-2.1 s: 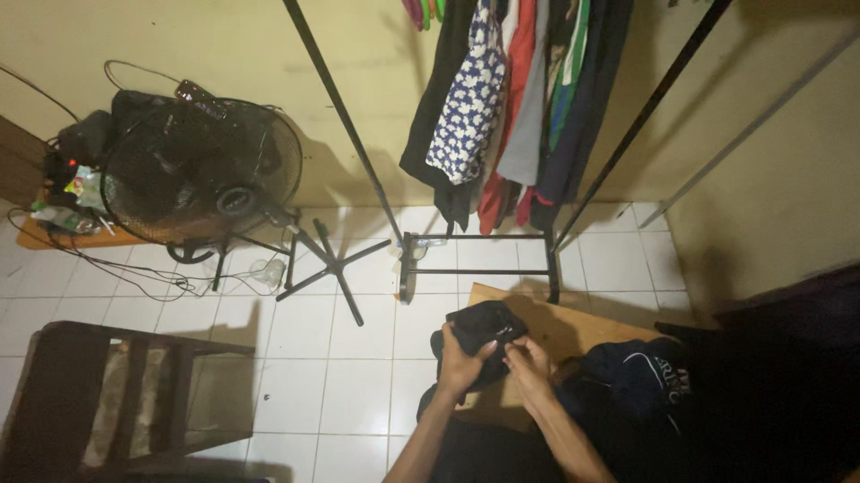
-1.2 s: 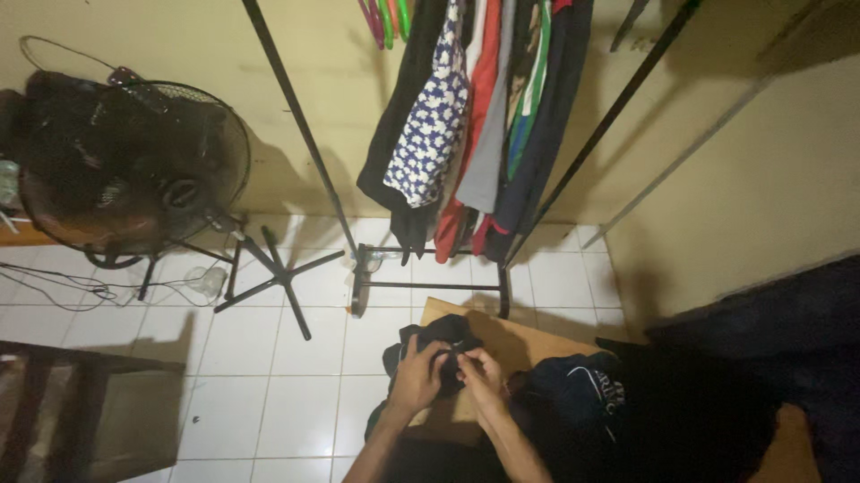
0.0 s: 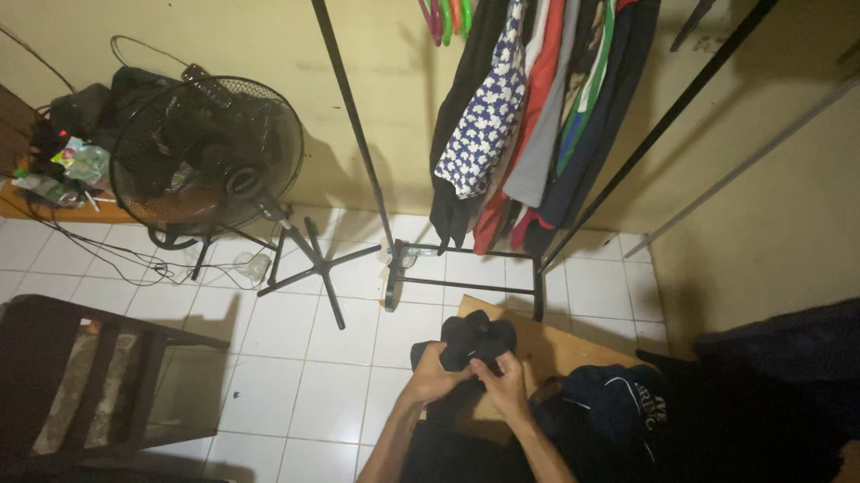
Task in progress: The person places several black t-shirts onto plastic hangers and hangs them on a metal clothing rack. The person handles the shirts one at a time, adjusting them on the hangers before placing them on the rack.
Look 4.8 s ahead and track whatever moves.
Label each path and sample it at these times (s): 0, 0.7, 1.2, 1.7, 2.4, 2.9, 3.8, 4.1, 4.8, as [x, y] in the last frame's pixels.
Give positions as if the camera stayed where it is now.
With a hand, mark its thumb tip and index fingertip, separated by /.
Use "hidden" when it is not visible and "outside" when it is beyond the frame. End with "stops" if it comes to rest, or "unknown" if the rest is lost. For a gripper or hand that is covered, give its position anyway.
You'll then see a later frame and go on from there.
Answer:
black polo t-shirt with red and white trim: [473, 343] [480, 338] [471, 315] [466, 317] [457, 325] [440, 327] [484, 307] [543, 302] [553, 304]
left hand: [476, 368]/[476, 357] [471, 368]/[468, 359] [473, 312]/[468, 297] [469, 327]/[466, 318] [456, 321]/[450, 311] [431, 315]/[417, 286] [403, 285]/[404, 246] [438, 313]/[418, 293] [346, 252]/[356, 223]
right hand: [476, 362]/[480, 348] [483, 360]/[481, 356] [484, 341]/[490, 325] [484, 346]/[487, 345] [483, 356]/[489, 352] [501, 349]/[510, 349] [599, 258]/[599, 251] [673, 251]/[662, 256] [704, 236]/[708, 205]

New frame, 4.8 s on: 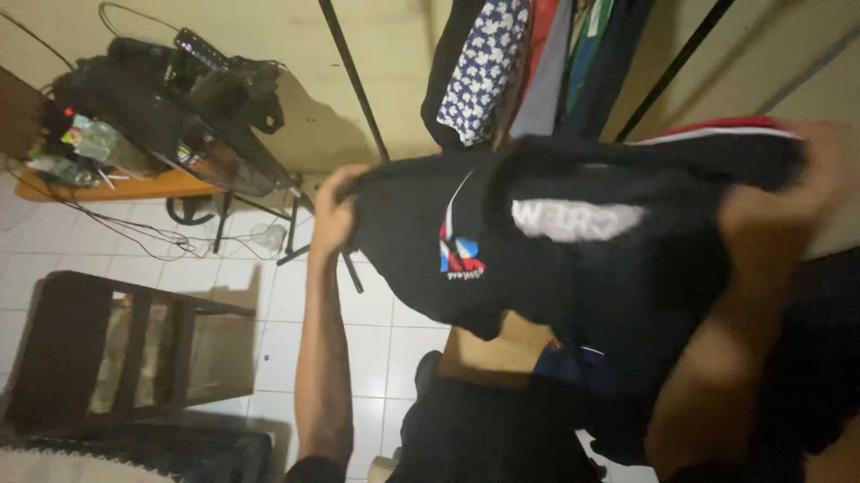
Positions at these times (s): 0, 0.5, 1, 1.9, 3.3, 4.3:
black polo t-shirt with red and white trim: [564, 248] [548, 289] [541, 294] [517, 326] [522, 314] [504, 334]
left hand: [350, 207]/[358, 176] [420, 270]/[416, 246] [431, 263]/[430, 247] [498, 331]/[492, 267] [466, 272]/[464, 254] [476, 321]/[473, 268]
right hand: [730, 164]/[736, 129] [673, 213]/[675, 206] [662, 225]/[667, 220] [549, 303]/[526, 280] [609, 265]/[614, 273] [549, 340]/[546, 330]

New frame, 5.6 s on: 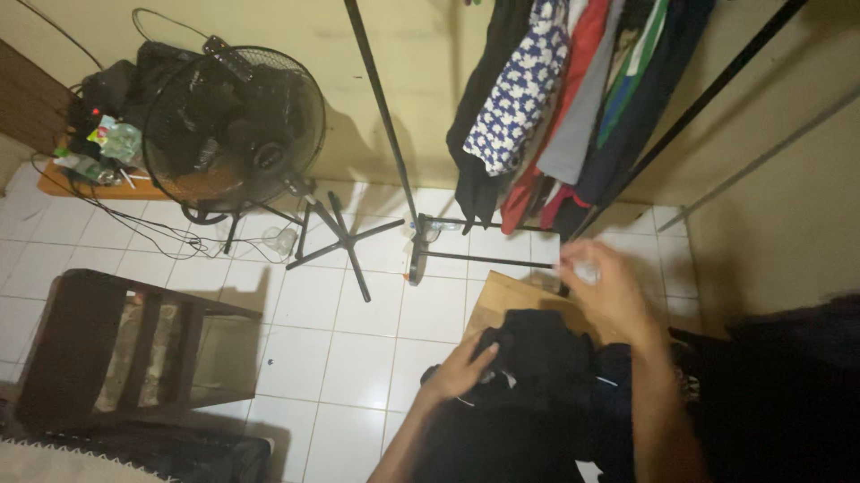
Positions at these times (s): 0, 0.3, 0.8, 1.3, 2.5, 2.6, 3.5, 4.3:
black polo t-shirt with red and white trim: [527, 365] [535, 364] [495, 265] [478, 244] [511, 346] [511, 346] [511, 346] [529, 333]
bright green plastic hanger: hidden outside outside outside outside outside outside [680, 78]
left hand: [497, 346]/[497, 333] [508, 344]/[510, 328] [471, 194]/[475, 179] [477, 154]/[459, 132] [442, 297]/[447, 320] [430, 293]/[437, 306] [458, 198]/[466, 208] [519, 316]/[519, 312]
right hand: [561, 274]/[570, 259] outside outside outside [515, 159]/[517, 153] [512, 70]/[517, 65] outside [652, 216]/[647, 220]

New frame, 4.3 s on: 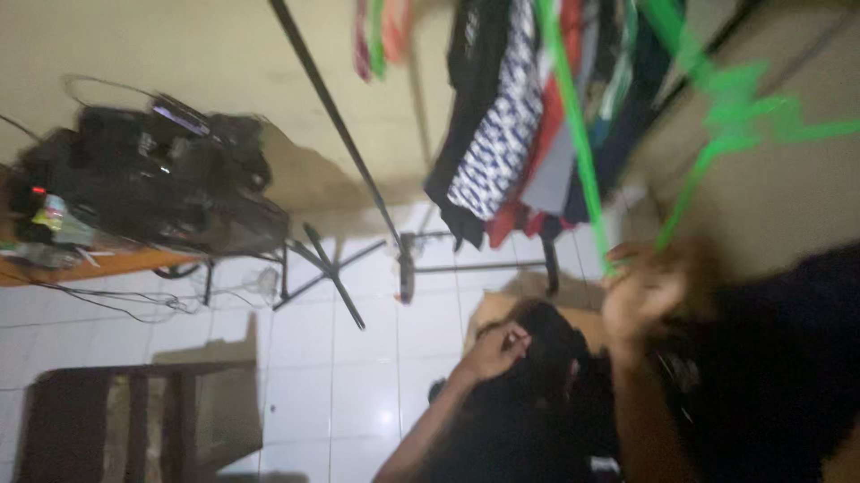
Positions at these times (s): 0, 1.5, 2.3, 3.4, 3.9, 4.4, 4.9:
black polo t-shirt with red and white trim: [537, 362] [511, 390] [530, 385] [454, 417] [451, 385] [462, 347] [517, 372]
bright green plastic hanger: [658, 121] [494, 350] [582, 292] [581, 355] [647, 444] stops
left hand: [525, 348]/[524, 342] [464, 355]/[476, 356] [471, 384]/[476, 367] [412, 416]/[406, 375] [421, 367]/[400, 338] [449, 394]/[450, 376] [452, 354]/[455, 355]
right hand: [651, 256]/[646, 257] [522, 371]/[521, 374] [606, 320]/[600, 317] [597, 379]/[621, 360] [507, 334]/[483, 326] [544, 349]/[528, 326] [598, 324]/[590, 318]

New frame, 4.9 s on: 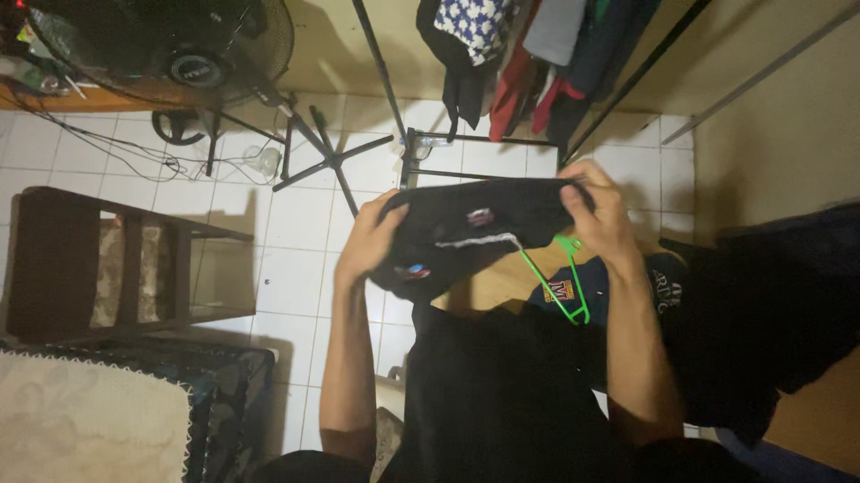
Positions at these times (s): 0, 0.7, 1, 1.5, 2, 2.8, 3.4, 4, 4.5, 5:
black polo t-shirt with red and white trim: [470, 235] [520, 236] [509, 256] [499, 265] [513, 251] [497, 252] [493, 254] [481, 242] [474, 259] [494, 259]
bright green plastic hanger: [558, 272] [558, 272] [558, 272] [575, 243] [641, 235] [568, 267] [535, 265] [544, 256] [565, 260] [595, 259]
left hand: [406, 208]/[410, 212] [472, 247]/[465, 236] [475, 239]/[452, 223] [494, 275]/[476, 257] [470, 234]/[467, 224] [459, 222]/[435, 180] [479, 240]/[487, 227] [470, 243]/[491, 214] [499, 272]/[513, 250] [451, 255]/[448, 234]
right hand: [564, 189]/[560, 187] [620, 181]/[604, 190] [588, 230]/[579, 237] [579, 271]/[581, 271] [632, 276]/[627, 285] [591, 294]/[588, 292] [548, 282]/[551, 283] [548, 277]/[551, 276] [516, 264]/[524, 258] [569, 259]/[575, 261]

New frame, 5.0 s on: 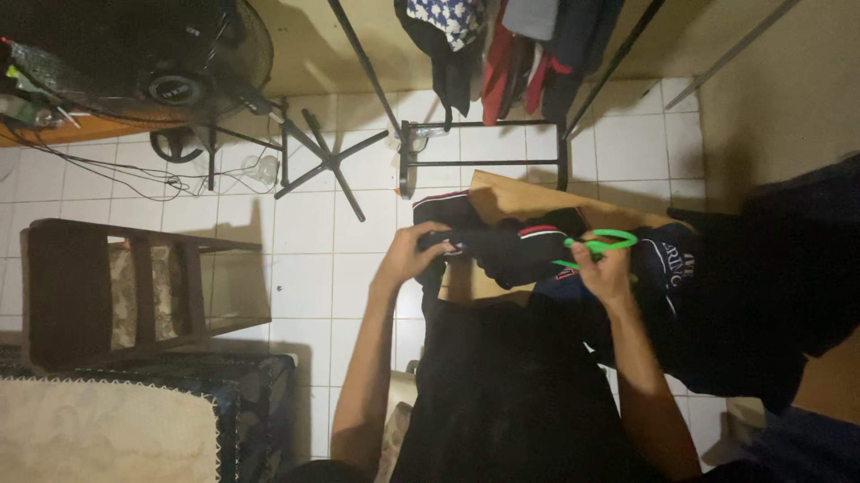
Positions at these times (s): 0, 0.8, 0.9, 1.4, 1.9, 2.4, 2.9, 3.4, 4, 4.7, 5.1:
black polo t-shirt with red and white trim: [497, 251] [501, 230] [505, 228] [502, 242] [494, 229] [493, 230] [465, 218] [458, 213] [453, 201] [487, 180] [493, 160]
bright green plastic hanger: [585, 251] [600, 221] [602, 216] [572, 213] [563, 209] [549, 199] [496, 150] [444, 170] [442, 156] [467, 147] [475, 105]
left hand: [453, 251]/[448, 229] [458, 230]/[437, 183] [479, 231]/[447, 177] [507, 234]/[496, 226] [512, 225]/[491, 215] [505, 226]/[505, 183] [465, 183]/[444, 163] [408, 191]/[395, 180] [411, 178]/[402, 167] [402, 185]/[408, 155] [415, 155]/[408, 140]
right hand: [574, 244]/[580, 246] [596, 205]/[600, 222] [585, 206]/[591, 215] [546, 202]/[558, 190] [539, 196]/[549, 191] [516, 205]/[534, 197] [544, 184]/[560, 171] [555, 150]/[559, 142] [521, 172]/[515, 138] [576, 127]/[589, 126] [625, 91]/[640, 68]

